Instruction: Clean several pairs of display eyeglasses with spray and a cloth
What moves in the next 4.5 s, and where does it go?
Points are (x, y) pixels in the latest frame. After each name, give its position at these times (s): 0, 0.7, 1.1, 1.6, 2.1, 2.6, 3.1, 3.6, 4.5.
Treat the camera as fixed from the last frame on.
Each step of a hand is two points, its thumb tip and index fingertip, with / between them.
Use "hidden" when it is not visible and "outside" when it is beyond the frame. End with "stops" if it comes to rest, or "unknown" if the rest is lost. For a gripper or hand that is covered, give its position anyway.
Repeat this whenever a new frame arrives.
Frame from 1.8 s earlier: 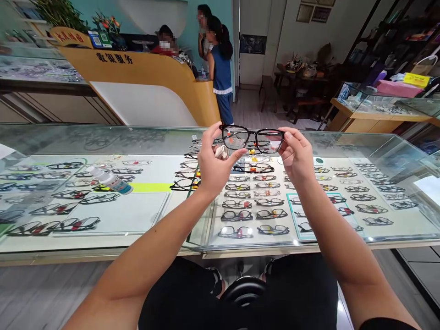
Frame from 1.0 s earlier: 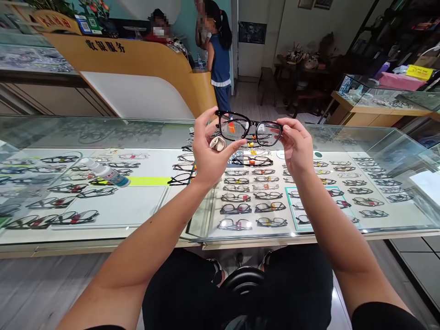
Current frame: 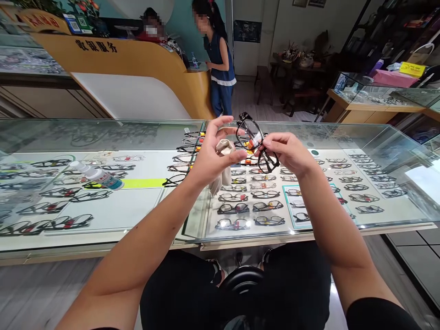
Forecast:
black-framed eyeglasses: (256, 143) (267, 131) (262, 134) (253, 135) (238, 135) (253, 158) (254, 172) (247, 175) (247, 175)
dark tortoiseshell eyeglasses: (249, 161) (249, 161) (249, 161) (249, 161) (249, 161) (249, 161) (249, 161) (254, 160) (239, 137)
beige cleaning cloth: (221, 167) (228, 220) (231, 227) (241, 211) stops
left hand: (247, 158)/(234, 121) (276, 189)/(269, 194) (285, 220)/(266, 219) (261, 166)/(256, 174) (247, 144)/(240, 147) (248, 160)/(246, 163) (249, 172)/(247, 175) (246, 164)/(246, 165) (242, 140)/(238, 141)
right hand: (261, 142)/(262, 148) (271, 126)/(267, 133) (265, 130)/(263, 137) (255, 135)/(255, 140) (242, 152)/(238, 150) (285, 112)/(297, 137) (270, 163)/(272, 163) (266, 162)/(270, 160) (247, 143)/(250, 142)

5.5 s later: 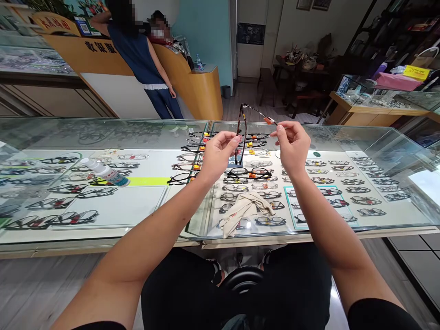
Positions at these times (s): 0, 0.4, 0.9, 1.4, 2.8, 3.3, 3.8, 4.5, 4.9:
dark tortoiseshell eyeglasses: (243, 133) (245, 134) (252, 143) (235, 130) (261, 142) (255, 147) (253, 145) (242, 145) (235, 152)
small spray bottle: (109, 173) (109, 173) (109, 173) (109, 173) (109, 173) (102, 178) (164, 145) (213, 148) (216, 153)
left hand: (243, 137)/(238, 139) (245, 139)/(240, 143) (251, 146)/(247, 148) (235, 132)/(229, 134) (197, 151)/(193, 137) (119, 172)/(87, 172) (180, 150)/(173, 145) (196, 122)/(218, 155) (203, 128)/(221, 162)
right hand: (277, 124)/(274, 125) (268, 130)/(273, 116) (252, 144)/(260, 123) (258, 142)/(268, 123) (249, 148)/(246, 133) (247, 152)/(243, 141) (247, 152)/(242, 142) (239, 154)/(232, 159) (236, 159)/(231, 169)

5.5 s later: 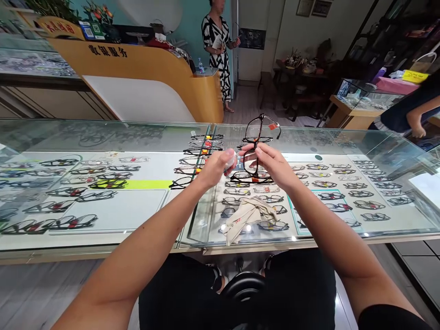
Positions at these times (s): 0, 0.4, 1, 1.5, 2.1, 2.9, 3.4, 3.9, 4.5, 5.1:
dark tortoiseshell eyeglasses: (255, 144) (257, 144) (260, 142) (266, 137) (278, 130) (276, 131) (269, 136) (255, 152) (250, 160) (248, 162)
beige cleaning cloth: (247, 216) (247, 216) (247, 216) (247, 216) (247, 216) (248, 211) (226, 173) (231, 162) (238, 162) (240, 159)
small spray bottle: (230, 163) (220, 148) (155, 144) stops
left hand: (237, 147)/(231, 171) (223, 134)/(224, 154) (167, 144)/(160, 139) (165, 135)/(137, 125) (263, 177)/(261, 181) (270, 186)/(266, 190) (229, 133)/(220, 147) (229, 134)/(220, 145) (238, 143)/(237, 149) (247, 155)/(241, 157)
right hand: (253, 148)/(241, 154) (256, 144)/(244, 149) (259, 143)/(250, 146) (265, 137)/(255, 140) (279, 127)/(264, 131) (274, 128)/(261, 133) (268, 135)/(257, 141) (255, 154)/(244, 164) (249, 162)/(241, 175) (245, 167)/(243, 181)

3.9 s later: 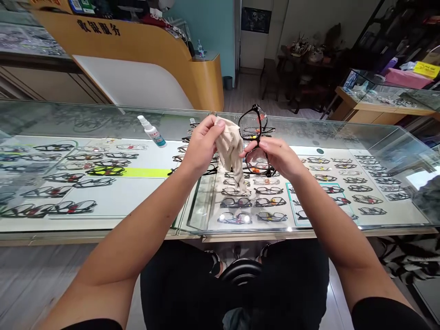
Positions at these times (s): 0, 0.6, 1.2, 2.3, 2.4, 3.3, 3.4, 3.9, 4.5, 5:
dark tortoiseshell eyeglasses: (256, 140) (251, 148) (249, 151) (249, 159) (250, 160) (246, 158) (245, 157) (243, 155) (242, 151) (245, 146)
beige cleaning cloth: (231, 151) (238, 151) (240, 148) (235, 152) (235, 152) (236, 151) (236, 148) (237, 140) (237, 138) (237, 136)
left hand: (230, 119)/(220, 133) (239, 130)/(237, 137) (249, 143)/(242, 146) (250, 154)/(240, 154) (246, 143)/(241, 153) (249, 142)/(239, 148) (240, 132)/(239, 147) (251, 148)/(237, 141) (250, 148)/(237, 136) (219, 110)/(232, 122)
right hand: (256, 142)/(245, 153) (251, 151)/(241, 164) (246, 156)/(243, 170) (248, 172)/(244, 184) (248, 172)/(244, 184) (245, 165)/(240, 180) (245, 166)/(240, 180) (242, 157)/(231, 172) (243, 153)/(232, 167) (246, 149)/(234, 159)

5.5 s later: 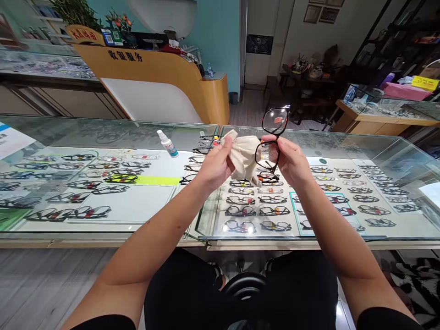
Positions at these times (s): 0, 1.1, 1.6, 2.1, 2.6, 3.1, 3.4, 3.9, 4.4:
dark tortoiseshell eyeglasses: (272, 138) (258, 147) (259, 147) (259, 147) (265, 143) (268, 142) (267, 142) (264, 147) (262, 147)
beige cleaning cloth: (243, 154) (255, 168) (251, 167) (254, 168) (250, 169) (244, 163) (239, 168) (249, 182) (257, 180)
left hand: (234, 131)/(243, 136) (264, 174)/(260, 166) (260, 158)/(254, 157) (261, 162)/(261, 160) (259, 154)/(255, 156) (247, 151)/(235, 145) (249, 150)/(234, 152) (265, 161)/(252, 165) (264, 162)/(258, 166)
right hand: (274, 137)/(260, 141) (262, 146)/(248, 153) unknown

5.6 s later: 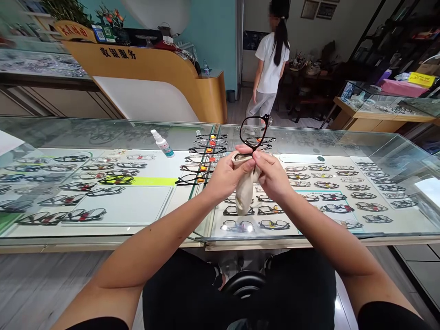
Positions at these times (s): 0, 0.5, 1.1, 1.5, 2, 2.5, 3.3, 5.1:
dark tortoiseshell eyeglasses: (252, 149) (268, 137) (288, 125) (277, 131) (267, 148) (265, 164) (270, 64) (260, 28)
beige cleaning cloth: (245, 186) (250, 177) (248, 175) (227, 160) (220, 155) (230, 160) (194, 71) hidden
left hand: (260, 162)/(252, 160) (246, 149)/(250, 162) (256, 159)/(245, 158) (239, 150)/(229, 141) (230, 132)/(225, 145) (254, 179)/(243, 140) (236, 81)/(193, 29) unknown
right hand: (251, 152)/(238, 155) (274, 136)/(258, 138) (296, 121)/(280, 124) (284, 125)/(270, 137) (272, 143)/(266, 159) (266, 160)/(263, 177) (346, 39)/(326, 29) (293, 66)/(322, 9)

